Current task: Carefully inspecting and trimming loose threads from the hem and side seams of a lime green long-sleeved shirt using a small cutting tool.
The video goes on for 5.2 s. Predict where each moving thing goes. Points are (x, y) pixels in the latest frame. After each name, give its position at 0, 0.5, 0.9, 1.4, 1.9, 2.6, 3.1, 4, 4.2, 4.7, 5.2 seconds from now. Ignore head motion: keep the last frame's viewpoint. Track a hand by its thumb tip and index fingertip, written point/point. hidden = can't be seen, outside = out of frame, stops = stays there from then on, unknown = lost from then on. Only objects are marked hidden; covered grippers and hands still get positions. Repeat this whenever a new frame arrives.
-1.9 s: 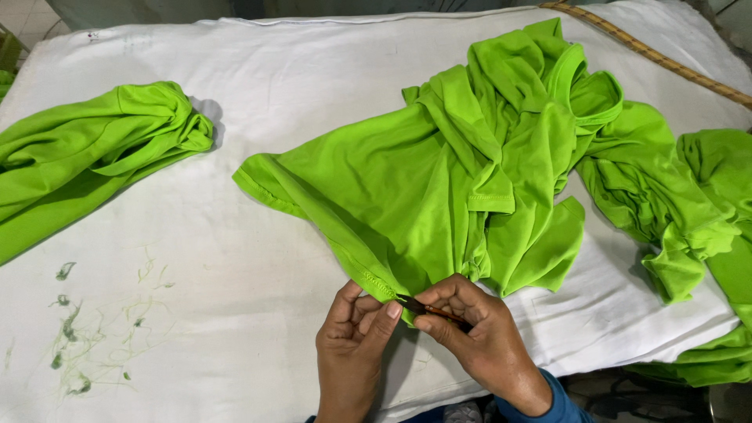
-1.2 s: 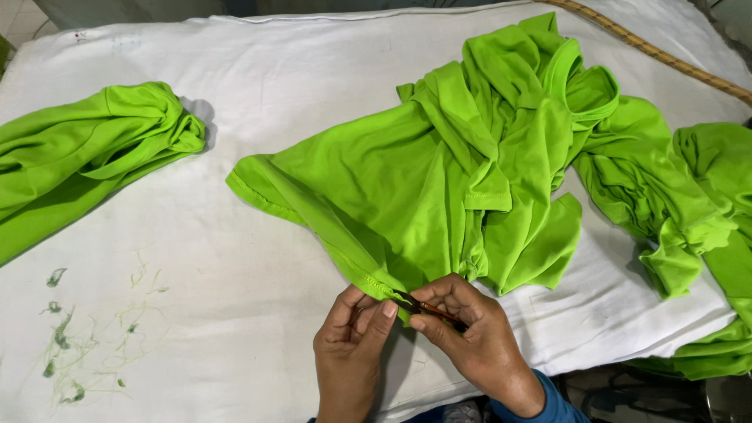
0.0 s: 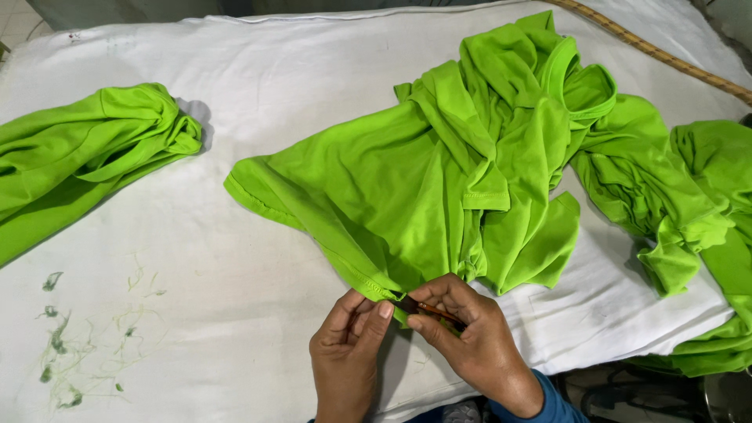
lime green long-sleeved shirt: (451, 174) (451, 174) (450, 174) (450, 173) (450, 175) (441, 179) (458, 177) (432, 177) (438, 177) (440, 176) (432, 178)
small thread snips: (427, 309) (425, 310) (421, 309) (419, 308) (437, 311) (491, 277) (584, 277) (464, 298) (430, 295) (424, 292) (419, 301)
left hand: (392, 316)/(381, 291) (389, 317)/(375, 290) (384, 316)/(373, 293) (385, 315)/(376, 291) (380, 313)/(368, 289) (389, 316)/(383, 290) (240, 318)/(225, 294) (345, 326)/(373, 289) (388, 322)/(381, 295) (383, 314)/(380, 309) (362, 335)/(363, 328)
right hand: (410, 329)/(413, 307) (410, 326)/(412, 314) (403, 328)/(407, 309) (404, 325)/(406, 309) (408, 319)/(410, 307) (479, 299)/(467, 275) (564, 273)/(540, 275) (438, 300)/(424, 286) (422, 301)/(400, 275) (409, 296)/(404, 285) (402, 310)/(397, 294)

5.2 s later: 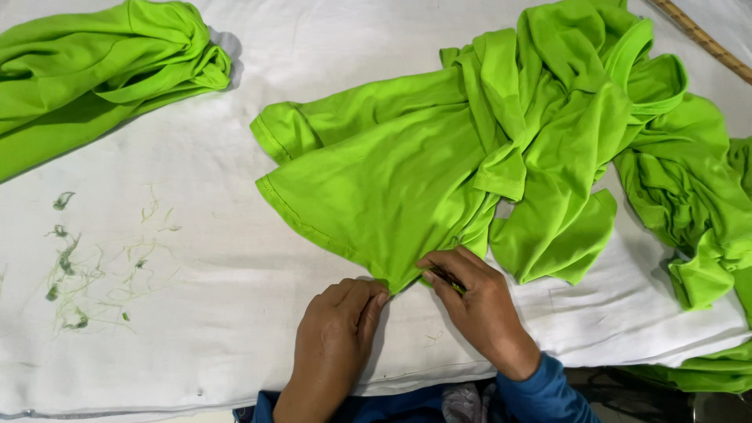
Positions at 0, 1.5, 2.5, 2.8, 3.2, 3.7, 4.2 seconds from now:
lime green long-sleeved shirt: (482, 150) (478, 152) (495, 151) (488, 155) (486, 153) (467, 158) (486, 156)
small thread snips: (447, 277) (395, 306) (475, 273) (479, 268) (445, 281) (492, 269) (506, 238)
left hand: (384, 303)/(385, 296) (370, 312)/(375, 304) (430, 272)/(424, 279) (412, 269)/(414, 281) (416, 270)/(406, 281) (167, 261)/(162, 278) (309, 283)/(299, 245)
right hand: (426, 284)/(423, 267) (402, 317)/(400, 323) (457, 274)/(446, 253) (455, 286)/(454, 249) (438, 297)/(448, 286) (489, 283)/(491, 270) (486, 254)/(481, 229)

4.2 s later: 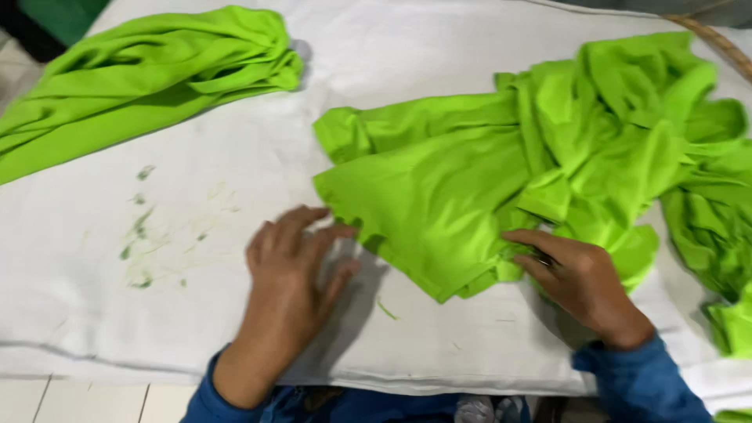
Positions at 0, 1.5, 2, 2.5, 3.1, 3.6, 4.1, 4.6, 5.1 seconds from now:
lime green long-sleeved shirt: (526, 176) (557, 150) (543, 158) (543, 164) (540, 173) (536, 169) (536, 168) (543, 165) (542, 165)
small thread snips: (541, 257) (582, 182) (589, 209) (595, 234) (572, 222) (497, 211) (510, 208) (489, 232) (495, 221)
left hand: (351, 275)/(348, 239) (483, 244)/(469, 247) (463, 277)/(462, 277) (472, 206)/(482, 183) (437, 177)/(448, 178) (434, 186)/(440, 177) (435, 195)/(442, 187) (434, 214)/(431, 219) (447, 258)/(446, 236)
right hand: (519, 270)/(516, 246) (553, 171)/(554, 163) (473, 290)/(490, 246) (580, 222)/(567, 204) (556, 208)/(554, 193) (476, 210)/(471, 204) (484, 207)/(479, 210) (465, 234)/(464, 226) (468, 237)/(465, 240)

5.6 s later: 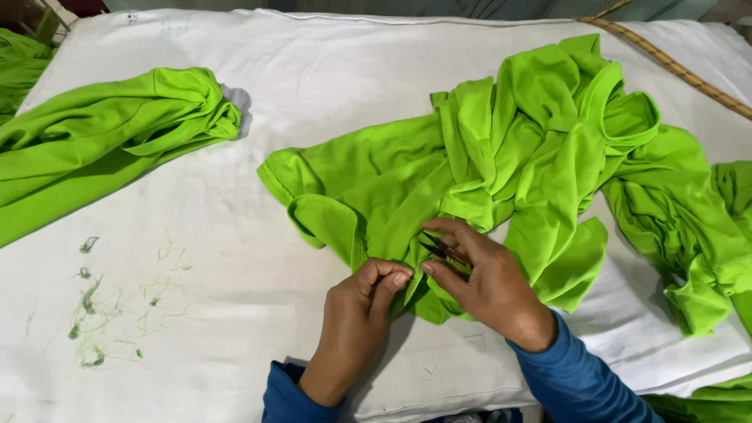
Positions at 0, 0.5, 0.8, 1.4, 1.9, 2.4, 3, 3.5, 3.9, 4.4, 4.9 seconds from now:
lime green long-sleeved shirt: (472, 186) (475, 186) (460, 186) (462, 183) (454, 188) (464, 191) (474, 187) (475, 189) (470, 188) (480, 188) (497, 192)
small thread snips: (447, 254) (436, 276) (465, 265) (453, 268) (460, 272) (446, 325) (423, 411) (465, 332) (450, 332) (492, 279) (519, 341)
left hand: (405, 283)/(412, 284) (397, 278)/(406, 282) (278, 282)/(280, 282) (362, 239)/(359, 228) (312, 220)/(310, 229) (159, 313)/(140, 281) (385, 239)/(403, 227) (381, 249)/(409, 221) (435, 230)/(435, 234) (448, 229)/(448, 238) (482, 336)/(481, 312)
right hand: (425, 274)/(425, 241) (429, 288)/(431, 278) (459, 287)/(460, 274) (437, 284)/(435, 262) (443, 287)/(439, 268) (487, 271)/(485, 250) (434, 406)/(393, 379) (453, 338)/(435, 317) (443, 341)/(427, 315) (459, 291)/(451, 280) (512, 383)/(513, 361)

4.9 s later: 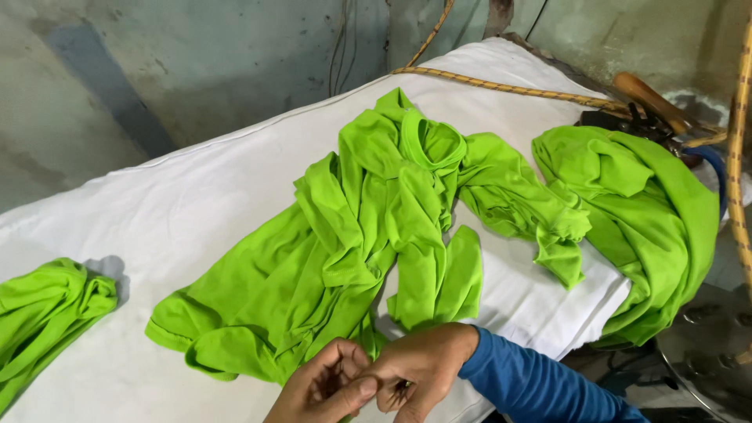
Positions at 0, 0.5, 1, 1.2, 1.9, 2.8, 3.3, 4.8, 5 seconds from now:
lime green long-sleeved shirt: (347, 258) (355, 249) (364, 213) (373, 229) (356, 267) (340, 289) (337, 293) (348, 295) (342, 295)
small thread snips: (399, 389) (491, 214) (577, 49) (620, 68) hidden (490, 255) (458, 245) (483, 285) (480, 288)
left hand: (377, 397)/(374, 371) (381, 328)/(345, 297) (126, 253)/(134, 233) (157, 277)/(134, 240) (253, 254)/(262, 208) (239, 341)/(265, 296) (284, 315)/(279, 324) (423, 273)/(411, 300) (424, 277)/(416, 301)
right hand: outside/(402, 409) (391, 202)/(410, 148) (545, 55)/(546, 38) (600, 80)/(588, 80) (546, 243)/(526, 256) (466, 279)/(455, 267) (434, 267)/(430, 263) (456, 288)/(462, 295) (454, 292)/(452, 293)

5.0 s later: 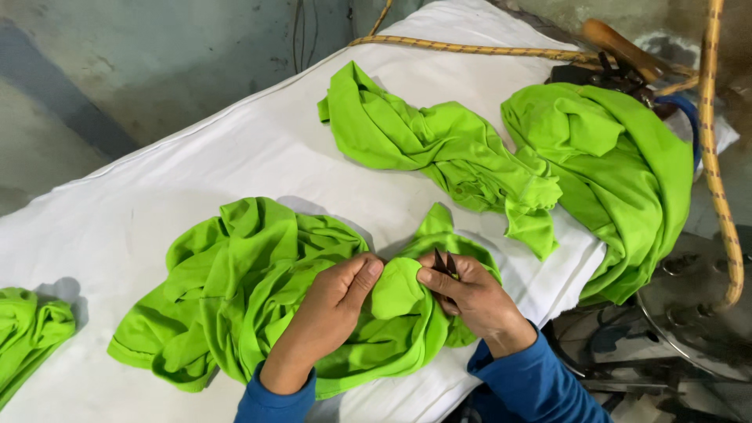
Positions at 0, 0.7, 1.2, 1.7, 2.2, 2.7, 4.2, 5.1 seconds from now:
lime green long-sleeved shirt: (303, 296) (300, 301) (299, 303) (299, 303) (297, 304) (295, 302) (288, 305) (296, 310)
small thread snips: (447, 271) (454, 287) (466, 288) (465, 289) (469, 294) (472, 296) (423, 292) (456, 277)
left hand: (380, 271)/(376, 296) (422, 307)/(407, 302) (426, 308)/(419, 301) (413, 309)/(416, 308) (424, 309)/(422, 308) (416, 304)/(420, 305) (408, 308)/(416, 307) outside
right hand: (420, 279)/(419, 279) (431, 289)/(433, 286) (438, 293)/(442, 295) (441, 294)/(446, 302) (443, 303)/(444, 309) (458, 318)/(468, 282) (441, 306)/(432, 295) (438, 285)/(427, 293)

